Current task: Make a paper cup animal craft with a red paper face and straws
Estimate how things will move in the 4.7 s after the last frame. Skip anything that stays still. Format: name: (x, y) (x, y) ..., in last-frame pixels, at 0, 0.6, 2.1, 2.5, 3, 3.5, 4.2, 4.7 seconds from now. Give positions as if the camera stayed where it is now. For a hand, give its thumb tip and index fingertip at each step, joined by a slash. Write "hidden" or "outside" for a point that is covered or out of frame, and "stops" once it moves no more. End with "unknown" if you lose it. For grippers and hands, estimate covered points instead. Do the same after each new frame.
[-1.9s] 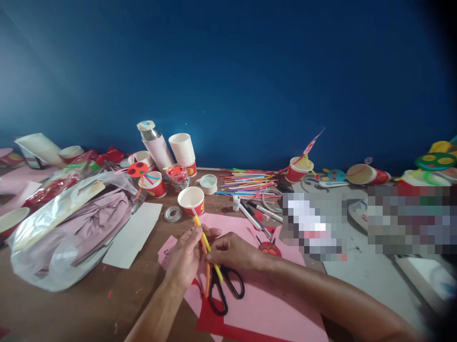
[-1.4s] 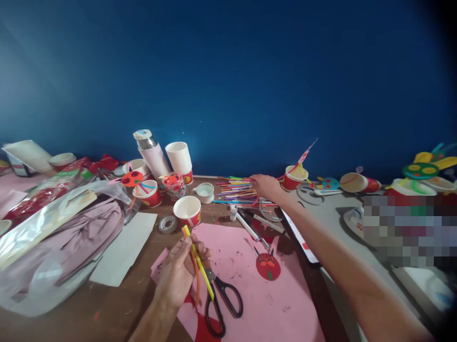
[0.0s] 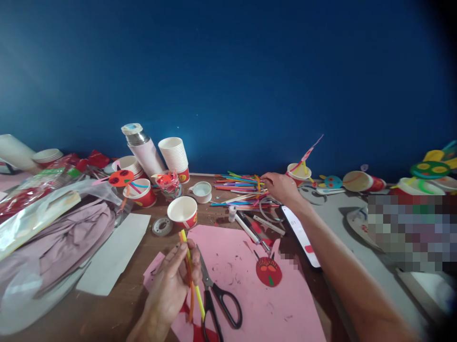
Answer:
straight pink straw: hidden hidden hidden (228, 167) (231, 183) (228, 195) hidden hidden
right hand: (267, 179)/(261, 180) (251, 187)/(247, 188) unknown

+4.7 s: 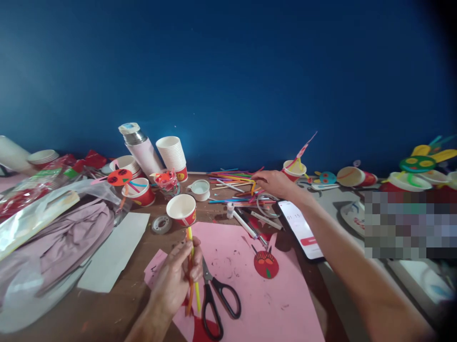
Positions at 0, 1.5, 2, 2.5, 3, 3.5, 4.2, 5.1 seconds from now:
yellow and orange straw bunch: (193, 272) (185, 265) (178, 265) (177, 266) (179, 265) (179, 269) (176, 273) (202, 285)
curved pink straw: hidden (204, 210) (187, 245) (187, 249) (188, 250) (188, 253) (187, 263) (213, 282)
left hand: (195, 242)/(199, 245) (183, 239)/(185, 237) (172, 239)/(177, 232) (176, 240)/(180, 233) (178, 239)/(181, 236) (183, 240)/(183, 239) (177, 242)/(174, 242) (212, 255)/(216, 255)
right hand: (258, 179)/(251, 179) (227, 218)/(228, 213) (214, 250)/(209, 251) (214, 252)/(209, 254) (213, 247)/(212, 254) (206, 262)/(213, 280) (200, 280)/(207, 303) (210, 242)/(203, 242)

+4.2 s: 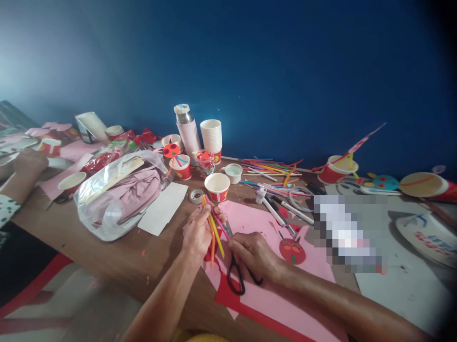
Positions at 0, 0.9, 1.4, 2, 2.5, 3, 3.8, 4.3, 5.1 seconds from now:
yellow and orange straw bunch: (214, 229) (234, 244) (237, 246) (237, 249) (239, 250) (240, 247) (233, 238) (232, 237) (229, 237)
curved pink straw: (222, 225) (244, 245) (246, 247) (247, 250) (247, 251) (247, 249) (268, 160) hidden hidden
left hand: (217, 206)/(213, 206) (246, 222)/(247, 224) (249, 225)/(251, 228) (249, 227)/(248, 229) (250, 226)/(250, 230) (250, 224)/(249, 232) (241, 217)/(240, 218) (240, 215)/(240, 217) (237, 214)/(239, 215)
right hand: (231, 241)/(235, 260) (243, 213)/(235, 213) (239, 215)/(236, 220) (240, 217)/(233, 210) (241, 217)/(234, 215) (245, 217)/(243, 219) (277, 162)/(272, 162) (278, 174)/(278, 177) (237, 215)/(238, 222)

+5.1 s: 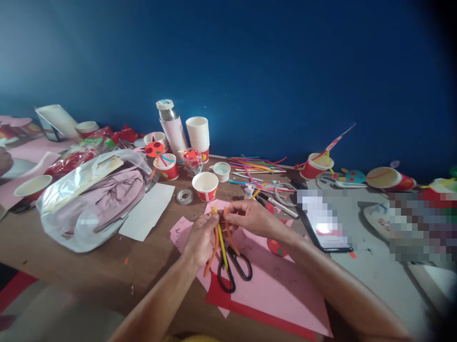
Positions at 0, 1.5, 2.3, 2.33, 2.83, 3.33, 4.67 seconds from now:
yellow and orange straw bunch: (218, 237) (224, 242) (224, 246) (224, 246) (224, 249) stops
single orange straw: (230, 236) (234, 243) (233, 249) stops
left hand: (226, 214)/(228, 215) (225, 218)/(227, 216) (231, 218)/(233, 219) (231, 218)/(234, 219) (233, 219)/(235, 221) (237, 221)/(237, 221) (237, 221)/(236, 225)
right hand: (226, 215)/(227, 222) (225, 215)/(236, 221) (225, 219)/(213, 208) (225, 219)/(214, 208) (226, 218)/(214, 214) (226, 214)/(220, 221) unknown

